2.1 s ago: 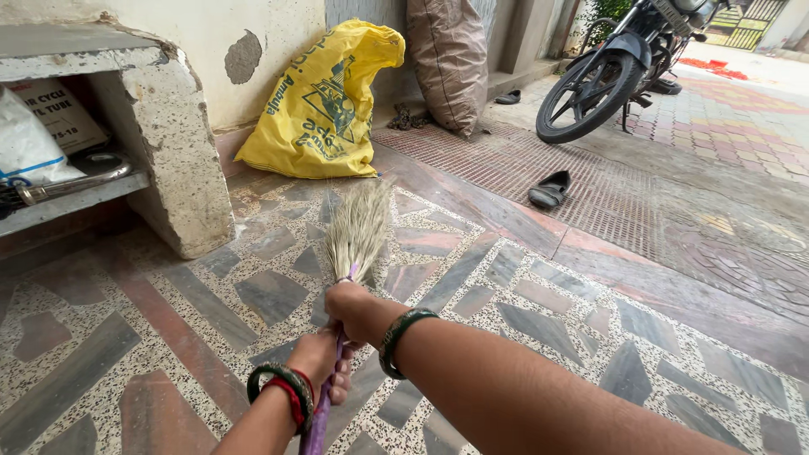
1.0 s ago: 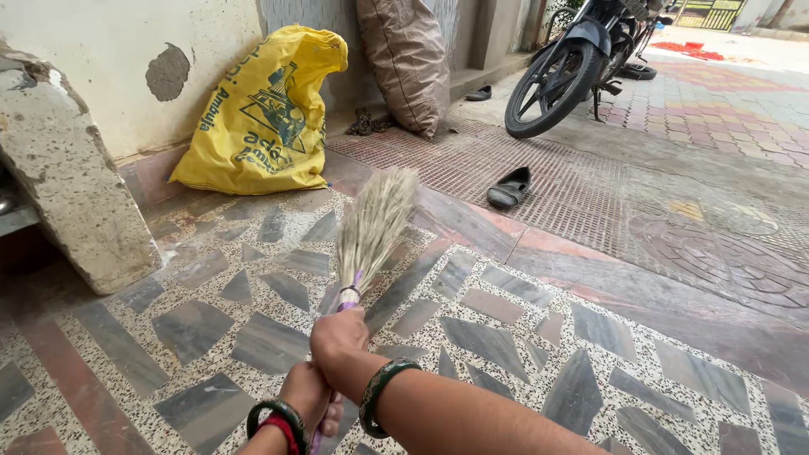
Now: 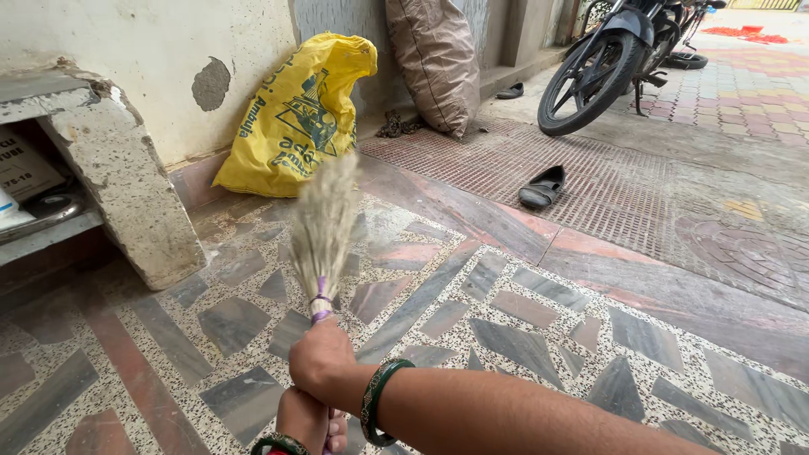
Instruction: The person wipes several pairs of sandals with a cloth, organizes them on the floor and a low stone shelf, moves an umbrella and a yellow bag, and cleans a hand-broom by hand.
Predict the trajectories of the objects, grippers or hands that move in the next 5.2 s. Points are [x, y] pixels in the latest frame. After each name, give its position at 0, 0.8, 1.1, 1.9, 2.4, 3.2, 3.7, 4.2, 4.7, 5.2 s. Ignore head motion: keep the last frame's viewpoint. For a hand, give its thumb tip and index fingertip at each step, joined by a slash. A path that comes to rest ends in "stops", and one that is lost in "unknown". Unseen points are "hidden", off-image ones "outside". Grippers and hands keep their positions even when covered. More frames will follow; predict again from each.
grass hand-broom with purple handle: [321, 291] [274, 319] [269, 385] outside outside outside outside outside outside outside
left hand: [332, 383]/[330, 400] [299, 400]/[316, 428] outside outside outside outside outside outside outside outside
right hand: [309, 337]/[326, 336] [278, 368]/[290, 371] [280, 442]/[309, 449] outside outside outside outside outside outside outside

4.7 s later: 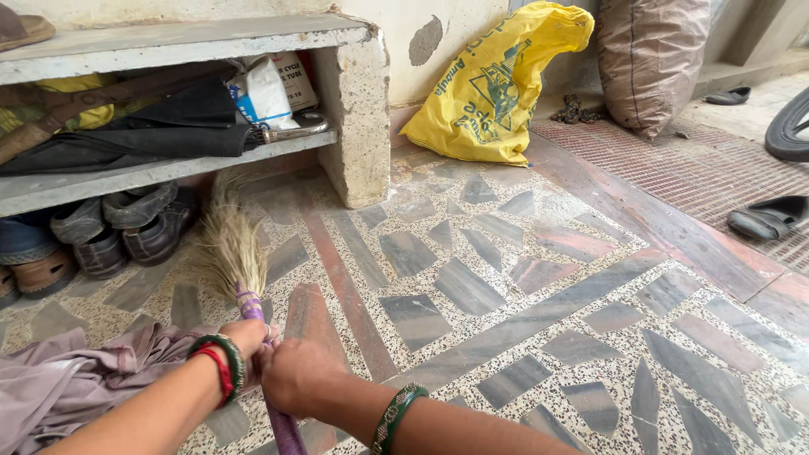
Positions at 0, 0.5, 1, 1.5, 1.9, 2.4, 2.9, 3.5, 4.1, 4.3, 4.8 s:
grass hand-broom with purple handle: [247, 289] [222, 297] [155, 271] [216, 293] [253, 333] [212, 327] [319, 340] [439, 337] [420, 237] [438, 259] [539, 233]
left hand: [270, 329]/[274, 333] [253, 380]/[253, 398] [193, 358]/[199, 363] [219, 371]/[217, 377] [179, 451]/[173, 442] [206, 427]/[179, 446] [300, 417]/[296, 427] [432, 407]/[434, 406] [411, 331]/[422, 327] [417, 355]/[424, 347] [514, 319]/[506, 327]
right hand: [276, 359]/[272, 378] [223, 361]/[186, 353] [179, 344]/[170, 336] [228, 370]/[215, 350] [200, 425]/[212, 413] [180, 423]/[189, 409] [295, 436]/[300, 419] [425, 429]/[436, 419] [402, 292]/[399, 290] [423, 319]/[423, 313] [515, 290]/[515, 279]

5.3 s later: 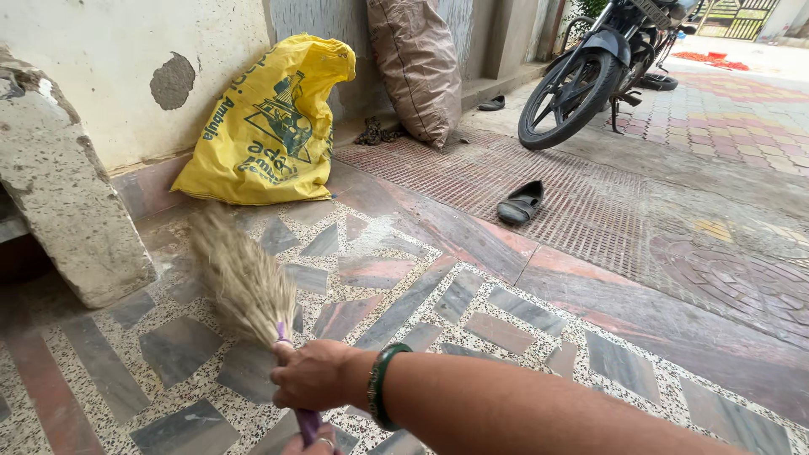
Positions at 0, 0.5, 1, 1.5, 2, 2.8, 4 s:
grass hand-broom with purple handle: [277, 331] [348, 289] [283, 255] [257, 293] [321, 303] [321, 303] hidden
left hand: [325, 415]/[327, 419] [399, 393]/[385, 388] [358, 338]/[356, 340] [323, 349]/[329, 339] [149, 427]/[162, 413] outside unknown
right hand: [304, 400]/[301, 402] [349, 305]/[371, 320] [290, 281]/[304, 300] [297, 319]/[300, 311] [177, 408]/[173, 414] outside unknown

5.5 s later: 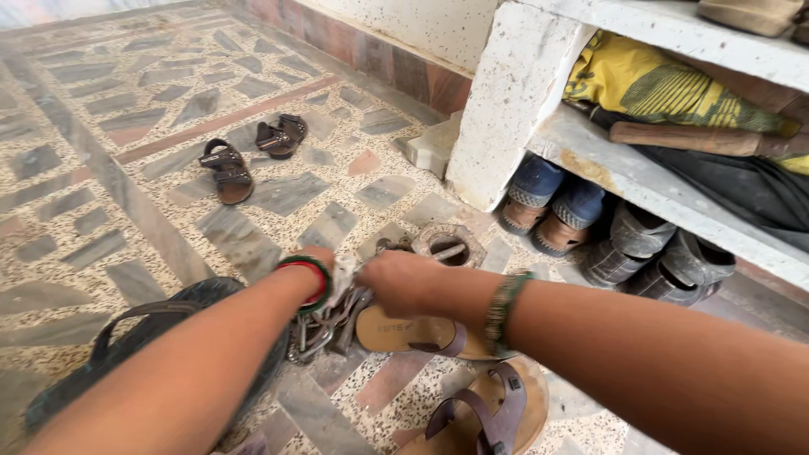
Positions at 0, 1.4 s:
small crumpled white rag: [339, 272] [358, 239]
left hand: [322, 294]/[327, 268] [345, 263]/[343, 231]
right hand: [389, 294]/[359, 288] [378, 296]/[372, 253]

